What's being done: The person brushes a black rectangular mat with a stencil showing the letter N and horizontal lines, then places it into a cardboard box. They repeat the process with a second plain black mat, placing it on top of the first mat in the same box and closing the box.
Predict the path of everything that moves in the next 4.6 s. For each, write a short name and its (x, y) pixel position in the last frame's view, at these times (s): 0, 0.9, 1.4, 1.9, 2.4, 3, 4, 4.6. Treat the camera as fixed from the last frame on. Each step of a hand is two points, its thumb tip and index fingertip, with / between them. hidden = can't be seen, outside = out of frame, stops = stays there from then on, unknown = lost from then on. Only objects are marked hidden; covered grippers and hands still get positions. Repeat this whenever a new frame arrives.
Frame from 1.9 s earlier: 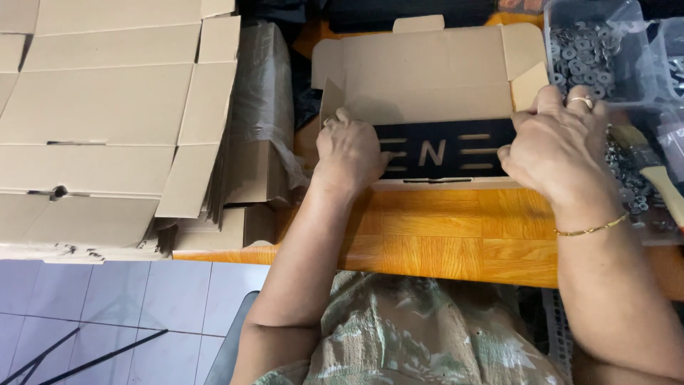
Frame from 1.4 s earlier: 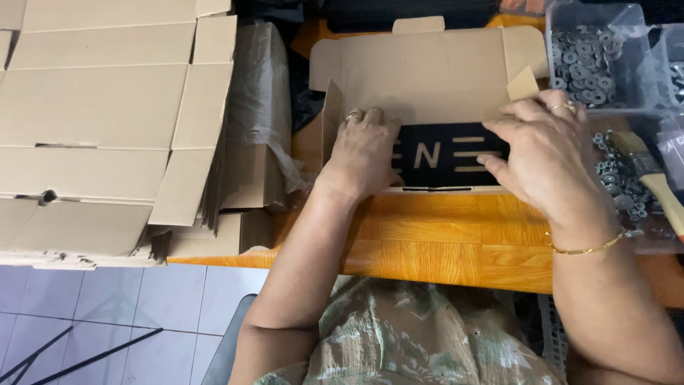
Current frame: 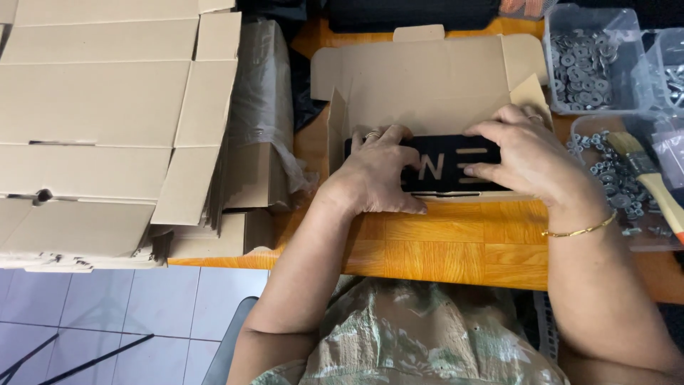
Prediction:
open brown cardboard box: (430, 121) (430, 120) (430, 122) (427, 106) (426, 109) (422, 130) (420, 138) (417, 137)
black plate with N and line cutouts: (431, 166) (431, 163) (433, 165) (426, 148) (425, 153) (422, 175) (418, 183) (415, 184)
left hand: (422, 214)/(414, 179) (416, 181)/(405, 148) (431, 220)/(421, 136) (403, 186)/(400, 143) (400, 195)/(393, 173) (390, 217)/(380, 206) (383, 225)/(374, 212) (382, 223)/(375, 210)
right hand: (468, 174)/(466, 136) (469, 196)/(465, 130) (463, 177)/(474, 133) (467, 186)/(478, 147) (496, 139)/(517, 117) (527, 132)/(522, 119) (489, 126)/(530, 92) (494, 113)/(510, 96)

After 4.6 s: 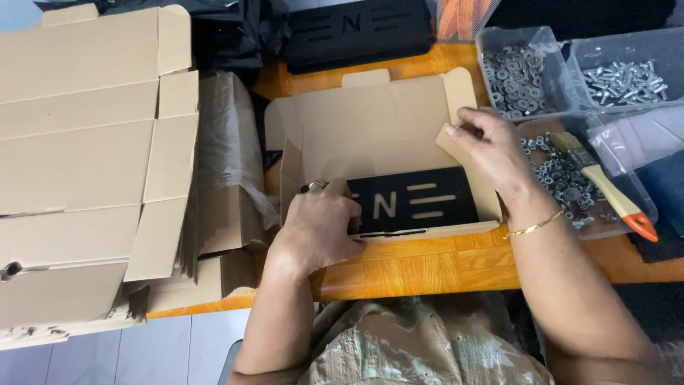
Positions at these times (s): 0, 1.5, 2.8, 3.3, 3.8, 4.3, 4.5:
open brown cardboard box: (379, 160) (378, 104) (384, 91) (384, 88) (382, 96) (375, 130) (375, 130)
black plate with N and line cutouts: (384, 204) (382, 149) (385, 144) (385, 141) (383, 149) stops
plain black flexible mat: hidden hidden outside (591, 2) (566, 30) (532, 68) (512, 91)
left hand: (358, 246)/(350, 234) (403, 172)/(362, 165) (400, 157)/(370, 146) (400, 158)/(371, 144) (401, 164)/(372, 149) (397, 180)/(383, 153) (396, 200)/(393, 137)
right hand: (446, 130)/(459, 113) (434, 142)/(451, 98) (517, 45)/(543, 7) (535, 27)/(544, 14) unknown

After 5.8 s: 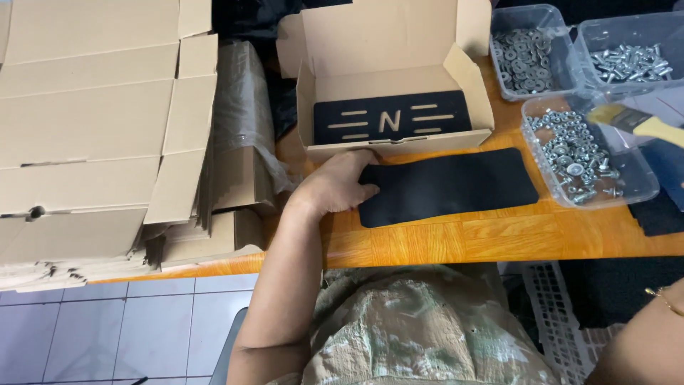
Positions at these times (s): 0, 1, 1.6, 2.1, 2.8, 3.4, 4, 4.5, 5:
plain black flexible mat: (447, 186) (430, 185) (438, 183) (442, 181) (424, 181) (424, 182) (421, 184) (429, 185) (462, 207)
paintbrush with orange-tipped handle: (654, 127) (482, 178) (530, 162) (418, 186) (485, 175) (557, 175) (518, 192) (593, 179) (622, 196)
left hand: (373, 183)/(377, 161) (364, 179)/(369, 168) (357, 169)/(369, 169) (364, 184)/(361, 178) (341, 178)/(351, 176) (355, 184)/(357, 171) (358, 190)/(363, 171) (377, 181)/(381, 176) (379, 188)/(387, 180)
right hand: (658, 168)/(664, 159) (496, 188)/(500, 170) (540, 154)/(542, 146) (428, 191)/(427, 176) (500, 180)/(506, 165) (568, 176)/(572, 165) (532, 201)/(540, 193) (614, 188)/(618, 176) (670, 238)/(654, 260)

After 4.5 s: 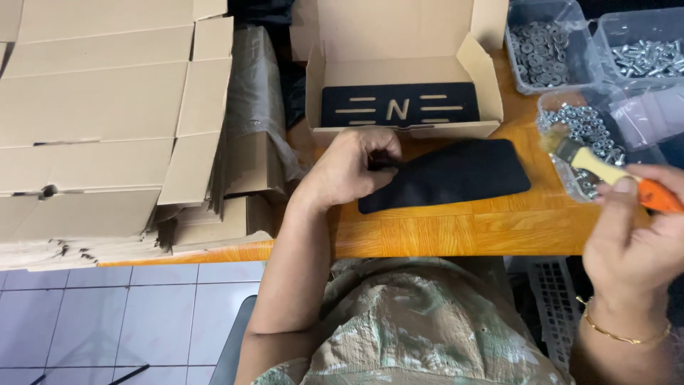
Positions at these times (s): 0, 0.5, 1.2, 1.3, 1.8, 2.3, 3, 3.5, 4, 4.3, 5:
plain black flexible mat: (444, 175) (476, 198) (488, 161) (484, 162) (460, 171) (457, 176) (450, 175) stops
paintbrush with orange-tipped handle: (609, 173) (639, 191) (556, 203) (563, 193) (597, 213) (558, 169) (577, 171) (538, 172) (502, 198) (540, 201) (450, 209)
left hand: (389, 171)/(394, 166) (391, 178)/(400, 170) (377, 179)/(396, 175) (375, 183)/(396, 180) (418, 208)/(410, 182) (415, 186)/(390, 187) (403, 188)/(397, 175) (402, 189)/(396, 175) (401, 188)/(397, 172) stops
right hand: (630, 182)/(635, 171) outside/(670, 256) (557, 216)/(567, 203) (573, 208)/(583, 199) (624, 250)/(612, 238) (570, 173)/(575, 165) (591, 174)/(599, 167) (549, 184)/(553, 176) (518, 210)/(524, 201) (550, 214)/(559, 205) (470, 223)/(470, 207)

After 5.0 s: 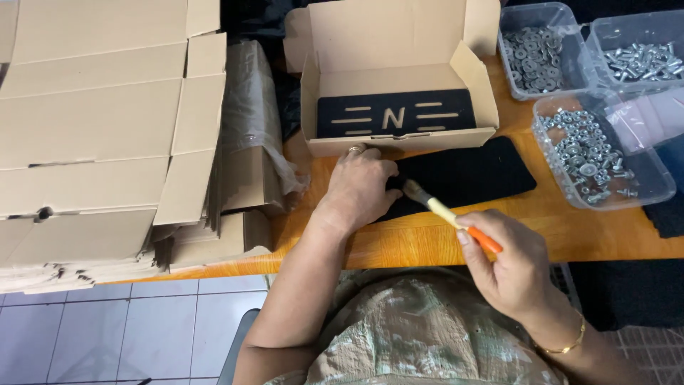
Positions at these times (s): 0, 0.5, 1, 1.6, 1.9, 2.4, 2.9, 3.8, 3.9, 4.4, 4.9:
plain black flexible mat: (447, 180) (446, 178) (446, 181) (446, 181) (447, 177) (446, 178) (445, 196) (444, 185) (443, 182) (443, 188) (423, 188)
paintbrush with orange-tipped handle: (449, 216) (426, 221) (441, 208) (414, 228) (419, 217) (425, 211) (405, 210) (434, 228) (471, 205) (469, 207) (447, 214)
left hand: (399, 194)/(395, 175) (401, 165)/(385, 183) (401, 162)/(382, 182) (408, 153)/(386, 182) (412, 158)/(391, 184) (415, 155)/(394, 187) (412, 152)/(390, 191) (397, 177)/(384, 177) (394, 189)/(384, 178) (404, 217)/(388, 182) (405, 216)/(389, 182)
right hand: (469, 230)/(469, 214) (436, 236)/(432, 226) (450, 225)/(446, 212) (428, 232)/(422, 219) (433, 227)/(428, 214) (434, 223)/(427, 208) (409, 224)/(404, 210) (452, 244)/(448, 228) (483, 220)/(484, 206) (487, 224)/(489, 208) (465, 230)/(464, 214)

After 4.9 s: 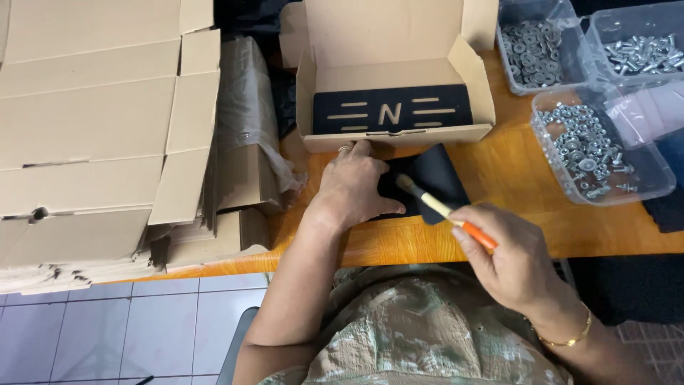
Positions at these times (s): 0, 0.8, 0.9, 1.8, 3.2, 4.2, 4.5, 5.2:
plain black flexible mat: (422, 186) (438, 190) (430, 192) (430, 193) (439, 182) (424, 158) (430, 156) (446, 136)
paintbrush with orange-tipped handle: (446, 212) (552, 180) (496, 212) (592, 169) (633, 161) stops
left hand: (404, 214)/(388, 180) (403, 200)/(380, 171) (402, 200)/(377, 172) (394, 197)/(381, 174) (393, 204)/(425, 189) (364, 155)/(354, 148) (363, 162)/(363, 153) (357, 136)/(344, 132)
right hand: (464, 228)/(463, 211) (552, 202)/(560, 191) (513, 236)/(516, 222) (600, 188)/(608, 177) (442, 250)/(433, 189) (487, 180)/(498, 167) (498, 175)/(507, 165) (549, 146)/(569, 176)

